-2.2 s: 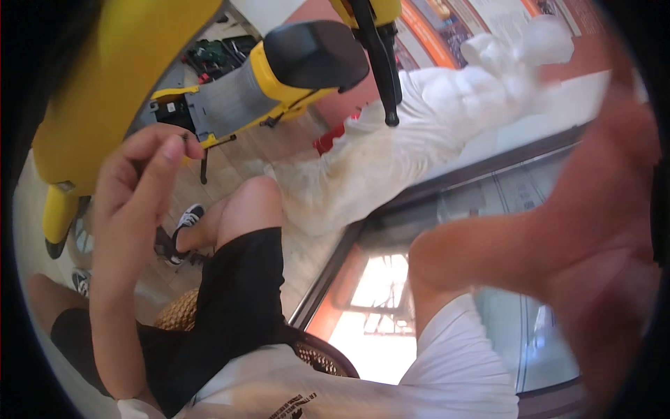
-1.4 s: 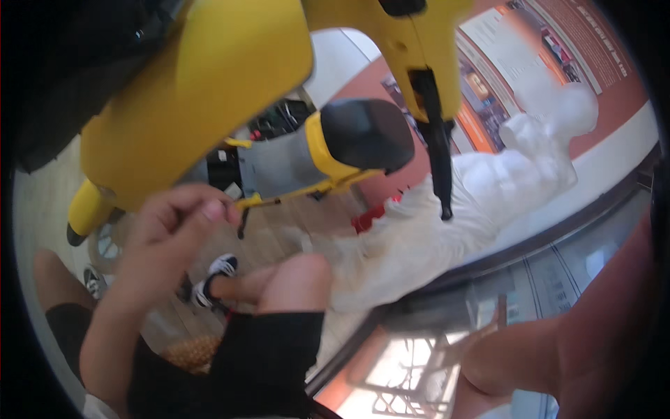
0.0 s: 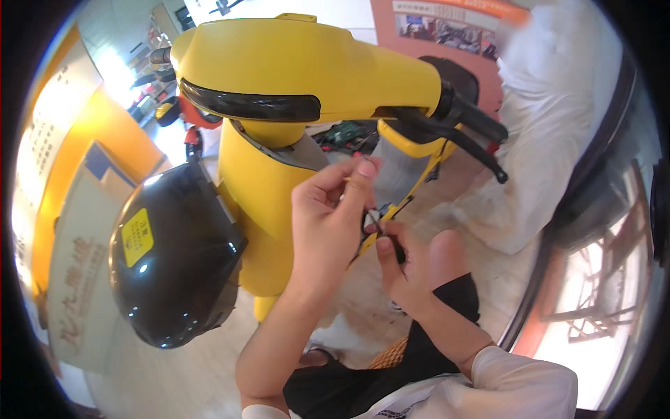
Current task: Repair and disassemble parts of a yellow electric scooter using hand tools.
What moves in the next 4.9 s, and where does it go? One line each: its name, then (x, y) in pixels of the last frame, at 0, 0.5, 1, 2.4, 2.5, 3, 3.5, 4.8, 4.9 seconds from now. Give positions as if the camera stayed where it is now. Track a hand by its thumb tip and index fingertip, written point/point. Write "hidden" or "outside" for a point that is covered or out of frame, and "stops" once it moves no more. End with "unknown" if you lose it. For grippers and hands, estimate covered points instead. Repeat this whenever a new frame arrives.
black-handled screwdriver: (387, 237) (364, 218) (372, 210) (330, 189) (333, 188) (324, 187) (306, 194) (305, 187) (306, 186)
small black screw: hidden (344, 156) (332, 155) (308, 122) (306, 120) (303, 126) hidden hidden hidden
left hand: (366, 164)/(376, 167) (344, 160)/(348, 159) (330, 161)/(342, 157) (329, 149)/(321, 147) (328, 152)/(318, 150) (319, 155)/(307, 157) (306, 150)/(297, 155) (293, 153)/(283, 151) (295, 152)/(286, 149)
right hand: (375, 242)/(372, 232) (353, 221)/(355, 208) (356, 217)/(360, 202) (320, 196)/(325, 190) (323, 192)/(332, 187) (324, 190)/(314, 198) (311, 212)/(300, 213) (314, 206)/(317, 197) (313, 203)/(317, 196)

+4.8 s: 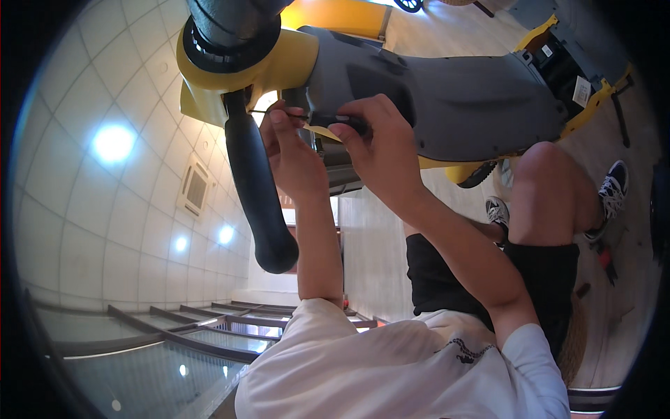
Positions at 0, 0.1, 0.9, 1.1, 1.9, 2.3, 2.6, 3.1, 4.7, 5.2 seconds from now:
black-handled screwdriver: (317, 118) (317, 118) (315, 111) (310, 115) (306, 123) (303, 124) (303, 121) (307, 118) hidden hidden
left hand: (276, 114)/(283, 104) (275, 113)/(281, 104) (272, 108)/(282, 103) (269, 111)/(277, 105) (261, 112)/(268, 117) (256, 109)/(266, 115) (254, 109)/(265, 115) (244, 112)/(263, 104) unknown
right hand: (336, 129)/(354, 109) (337, 125)/(357, 106) (345, 125)/(357, 108) (344, 129)/(355, 114) (349, 126)/(358, 108) (348, 127)/(357, 108) (353, 120)/(362, 104) (346, 125)/(358, 105) (358, 120)/(370, 87) (488, 91)/(506, 65)

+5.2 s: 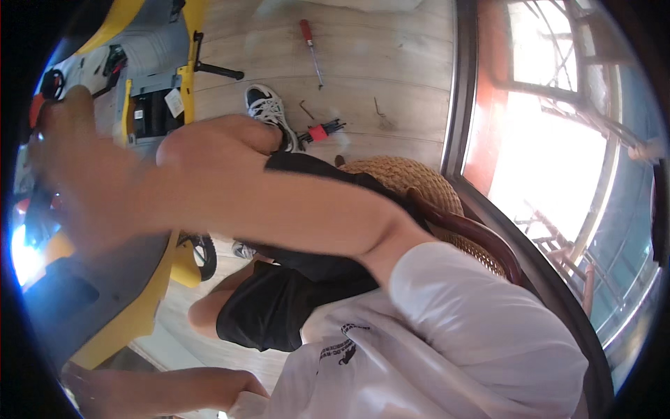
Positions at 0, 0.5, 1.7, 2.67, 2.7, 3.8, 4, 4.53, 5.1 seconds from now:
black-handled screwdriver: hidden (366, 101) (317, 122) (317, 122) (317, 122) (317, 122) (317, 122) hidden hidden
small black screw: hidden hidden hidden hidden hidden hidden hidden (246, 88) (176, 319)
hex key set in red holder: (317, 133) (317, 133) (348, 101) (359, 102) stops
black L-shaped hex key: (306, 109) (306, 109) (306, 109) (306, 109) (291, 118) hidden hidden (275, 78) (209, 320)
right hand: (54, 231)/(47, 198) (365, 100)/(366, 96) (342, 106)/(347, 90) (289, 125)/(295, 121) (292, 127)/(297, 123) (299, 181)/(307, 180) (296, 169)/(301, 168) (234, 93)/(240, 82) (171, 325)/(169, 324)

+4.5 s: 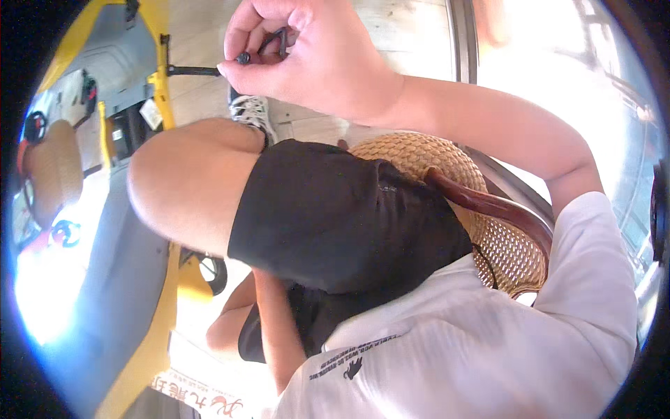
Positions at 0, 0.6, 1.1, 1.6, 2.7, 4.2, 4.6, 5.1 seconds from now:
small black screw: (243, 59) (191, 393) (194, 386) (174, 357) (191, 364) (204, 350) (216, 353) (221, 341)
black L-shaped hex key: (281, 41) (233, 308) (199, 351) (186, 394) (192, 373) (217, 332) (218, 325) (236, 320)
left hand: (242, 207)/(241, 199) (160, 364)/(146, 325) (190, 382)/(172, 366) (178, 363)/(170, 351) (198, 364)/(186, 364) (209, 350)/(200, 350) (216, 348)/(210, 354) (237, 350)/(229, 356)
right hand: (226, 66)/(233, 52) (188, 392)/(185, 401) (200, 391)/(181, 396) outside/(169, 416) (179, 404)/(174, 389) (207, 362)/(211, 353) (201, 353)/(228, 351) (238, 333)/(263, 343)

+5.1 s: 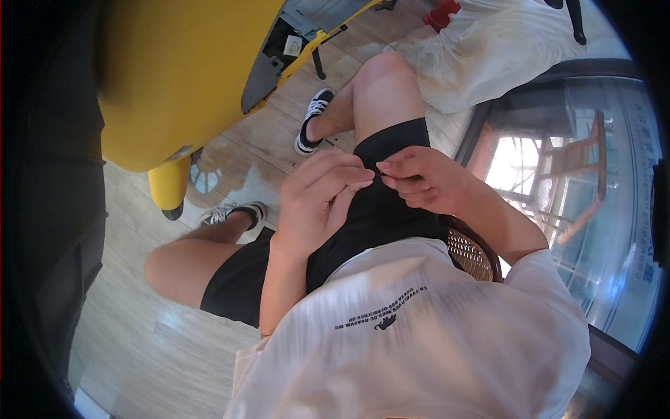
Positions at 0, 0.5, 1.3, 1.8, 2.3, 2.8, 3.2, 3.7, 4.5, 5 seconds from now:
small black screw: (356, 162) (360, 162) (347, 160) (341, 153) (355, 154) (356, 156) hidden hidden hidden hidden
black L-shaped hex key: (392, 156) (398, 164) (382, 158) (376, 154) (380, 157) (392, 156) (389, 151) (387, 98) outside outside
left hand: (362, 179)/(364, 173) (356, 166)/(353, 159) (344, 162)/(338, 155) (337, 155)/(336, 146) (352, 153)/(352, 150) (354, 155)/(354, 152) (345, 150)/(343, 144) (376, 96)/(376, 75) unknown
right hand: (383, 165)/(394, 185) (381, 163)/(386, 166) (371, 167)/(372, 158) (377, 159)/(378, 153) (398, 171)/(398, 161) (390, 159)/(393, 157) (379, 150)/(384, 154) (380, 102)/(373, 96) outside outside

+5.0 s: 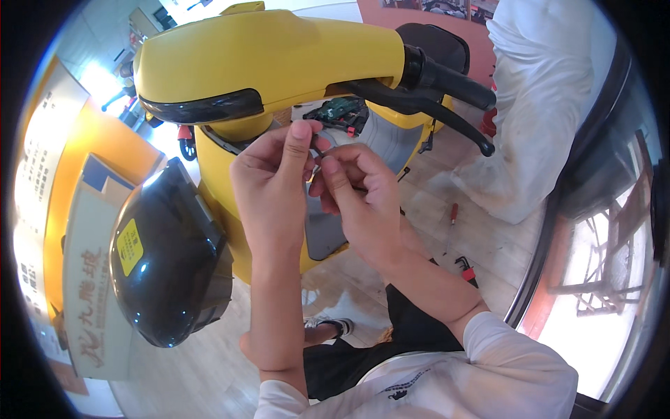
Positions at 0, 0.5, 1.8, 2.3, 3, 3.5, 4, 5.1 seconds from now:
hex key set in red holder: (468, 273) (468, 273) (468, 273) (468, 273) (465, 275) (472, 267) (486, 276) (489, 272)
black L-shaped hex key: (326, 159) (330, 161) hidden hidden hidden (467, 293) (466, 290) (454, 273)
left hand: (309, 123)/(319, 132) (313, 128)/(320, 135) (392, 238)/(387, 241) (392, 238)/(382, 235) (387, 243)/(375, 244) (390, 243)/(378, 242) (392, 243)/(381, 241) (392, 238)/(382, 235)
right hand: (326, 162)/(321, 164) (326, 162)/(322, 161) (405, 252)/(407, 247) (410, 258)/(405, 250) (459, 286)/(469, 279) (466, 275)/(464, 276) (479, 286)/(489, 286) (453, 276)/(455, 276)

